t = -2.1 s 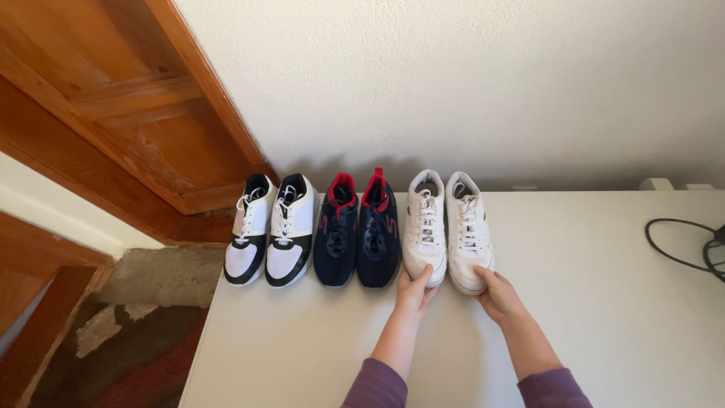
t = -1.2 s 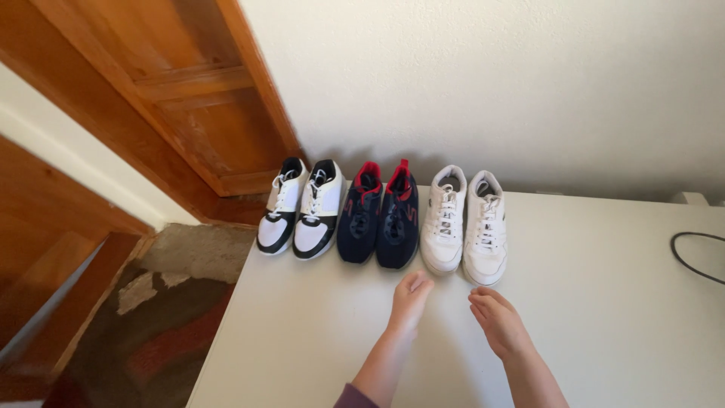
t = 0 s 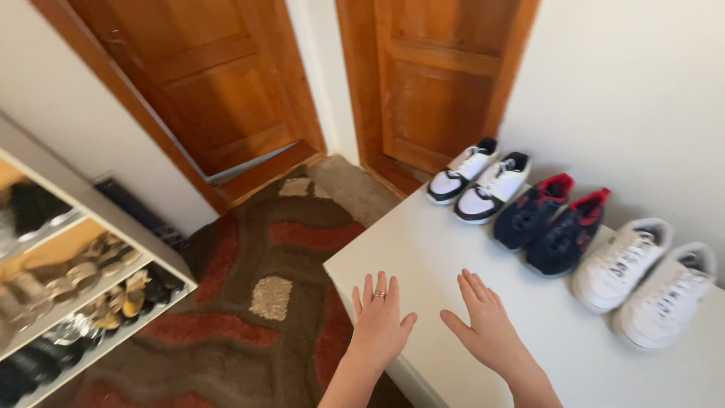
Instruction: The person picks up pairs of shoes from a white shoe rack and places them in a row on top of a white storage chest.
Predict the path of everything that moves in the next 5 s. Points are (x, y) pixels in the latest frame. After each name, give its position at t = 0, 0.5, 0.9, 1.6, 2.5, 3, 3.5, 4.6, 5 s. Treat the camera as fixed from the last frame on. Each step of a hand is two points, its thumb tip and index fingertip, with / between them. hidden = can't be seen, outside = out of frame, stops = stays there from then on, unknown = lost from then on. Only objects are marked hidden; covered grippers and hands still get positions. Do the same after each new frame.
left hand: (413, 314)/(392, 279) (291, 335)/(262, 302) (170, 366)/(138, 340) outside outside outside outside outside outside
right hand: (444, 313)/(459, 276) (324, 315)/(340, 274) (205, 338)/(227, 294) (50, 381)/(72, 332) outside outside outside outside outside

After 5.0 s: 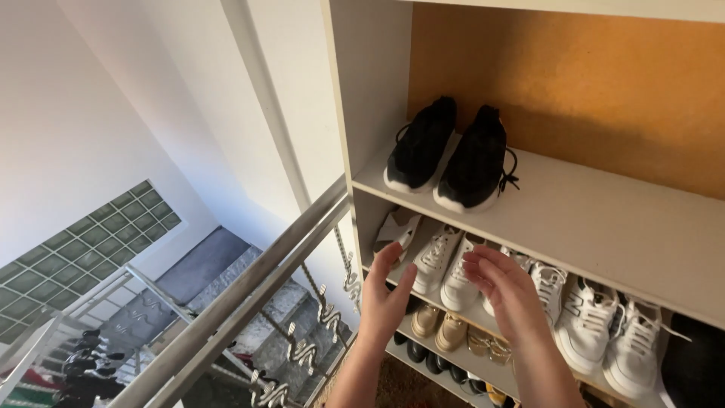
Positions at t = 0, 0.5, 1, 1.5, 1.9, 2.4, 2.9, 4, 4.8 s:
black sneaker with orange heel patch: (420, 145) (420, 145) (422, 148) (425, 149) (466, 176) (572, 249) outside hidden hidden
black sneaker with orange heel patch: (472, 160) (472, 160) (475, 162) (482, 168) (533, 213) (656, 328) outside hidden hidden
left hand: (411, 267)/(400, 244) (397, 183)/(392, 195) (408, 170)/(403, 183) (411, 176)/(404, 183) (440, 208)/(437, 210) (520, 291)/(521, 281) outside unknown
right hand: (484, 265)/(474, 250) (479, 206)/(464, 206) (477, 198)/(467, 200) (479, 207)/(471, 209) (516, 268)/(509, 260) (612, 397)/(604, 383) outside unknown

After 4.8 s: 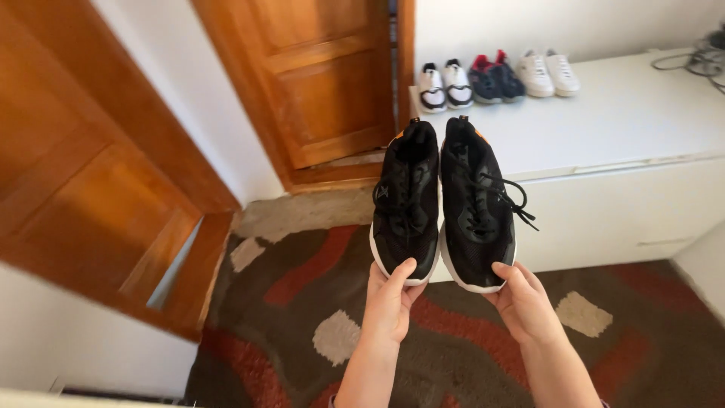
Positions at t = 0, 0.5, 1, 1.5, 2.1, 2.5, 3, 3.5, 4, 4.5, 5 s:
black sneaker with orange heel patch: (406, 202) (458, 169) (536, 124) (606, 96) (633, 62) (629, 40) (625, 41) (612, 50) (593, 60) (586, 68) (599, 56)
black sneaker with orange heel patch: (477, 205) (519, 183) (588, 140) (650, 115) (679, 77) (668, 54) (655, 56) (632, 64) (615, 64) (616, 64) (629, 50)
left hand: (411, 260)/(397, 245) (457, 215)/(447, 210) (537, 165)/(524, 167) (608, 132)/(591, 133) (632, 92)/(617, 97) (630, 68)/(616, 73) (633, 62)/(616, 71) (624, 69)/(609, 76) (608, 75)/(591, 83) (606, 87)/(583, 102) (611, 76)/(594, 83)
right hand: (497, 264)/(482, 257) (534, 232)/(520, 226) (604, 180)/(591, 178) (666, 152)/(654, 152) (686, 107)/(677, 105) (676, 81)/(670, 77) (664, 79)/(667, 81) (644, 83)/(646, 84) (628, 78)/(625, 82) (630, 84)/(623, 94) (640, 62)/(626, 69)

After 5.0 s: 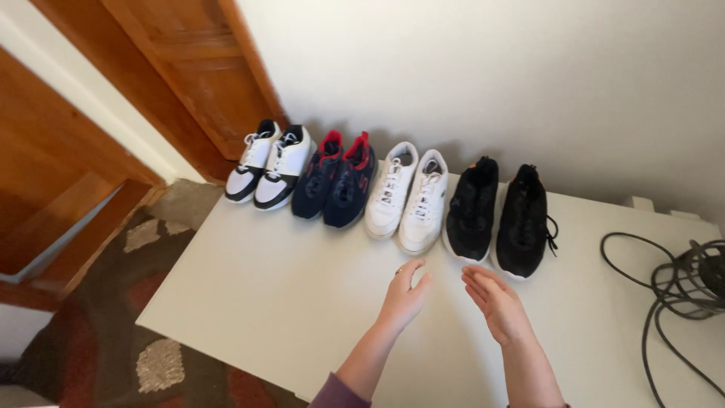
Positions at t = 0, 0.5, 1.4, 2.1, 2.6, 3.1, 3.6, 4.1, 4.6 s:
left hand: (428, 274)/(423, 262) (361, 306)/(344, 281) outside outside outside outside outside outside outside
right hand: (479, 276)/(468, 269) (392, 295)/(394, 269) outside/(189, 359) outside outside outside outside outside outside

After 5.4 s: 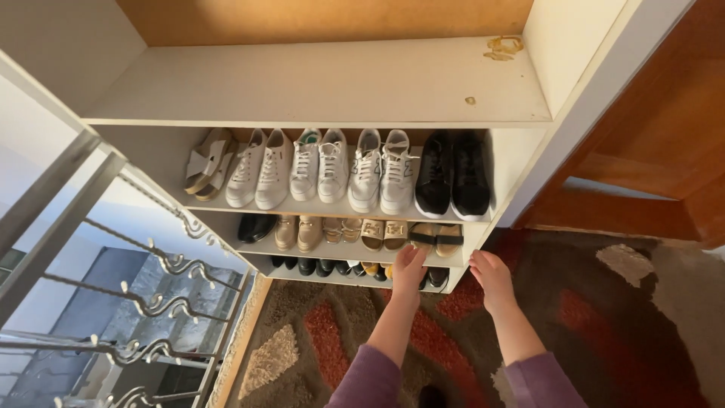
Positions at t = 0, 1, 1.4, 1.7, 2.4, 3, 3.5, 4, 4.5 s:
black sneaker with thin white sole: (434, 175) (434, 183) (433, 192) (436, 220) (515, 337) outside outside hidden hidden
black sneaker with thin white sole: (470, 176) (471, 184) (473, 191) (480, 223) (599, 365) outside outside hidden hidden
left hand: (425, 249)/(409, 250) (437, 205)/(426, 216) (437, 226)/(429, 235) (438, 264)/(432, 263) (489, 402)/(481, 379) outside outside outside unknown
right hand: (473, 251)/(476, 253) (471, 207)/(472, 215) (475, 224)/(476, 233) (484, 265)/(481, 266) outside/(563, 406) outside outside unknown

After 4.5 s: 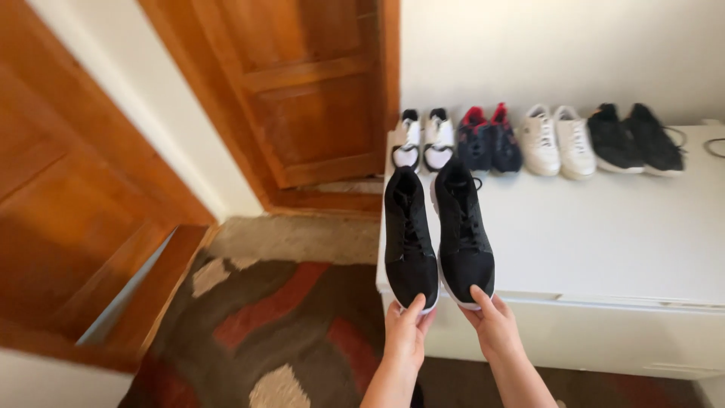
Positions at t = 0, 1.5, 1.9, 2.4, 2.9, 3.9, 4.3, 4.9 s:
black sneaker with thin white sole: (409, 240) (455, 139) (476, 122) (476, 126) (475, 126) (475, 124) (475, 124) hidden
black sneaker with thin white sole: (463, 235) (499, 139) (518, 116) (511, 121) (508, 123) (509, 123) (509, 123) hidden
left hand: (421, 295)/(415, 291) (457, 182)/(452, 186) (482, 156)/(466, 166) (484, 155)/(468, 164) (489, 160)/(466, 171) (454, 166)/(441, 163) (413, 189)/(398, 188) (338, 304)/(306, 305)
right hand: (474, 288)/(467, 282) (500, 182)/(494, 184) (518, 151)/(516, 158) (514, 151)/(511, 158) (506, 158)/(512, 178) (474, 161)/(468, 166) (433, 180)/(422, 181) (366, 269)/(346, 244)

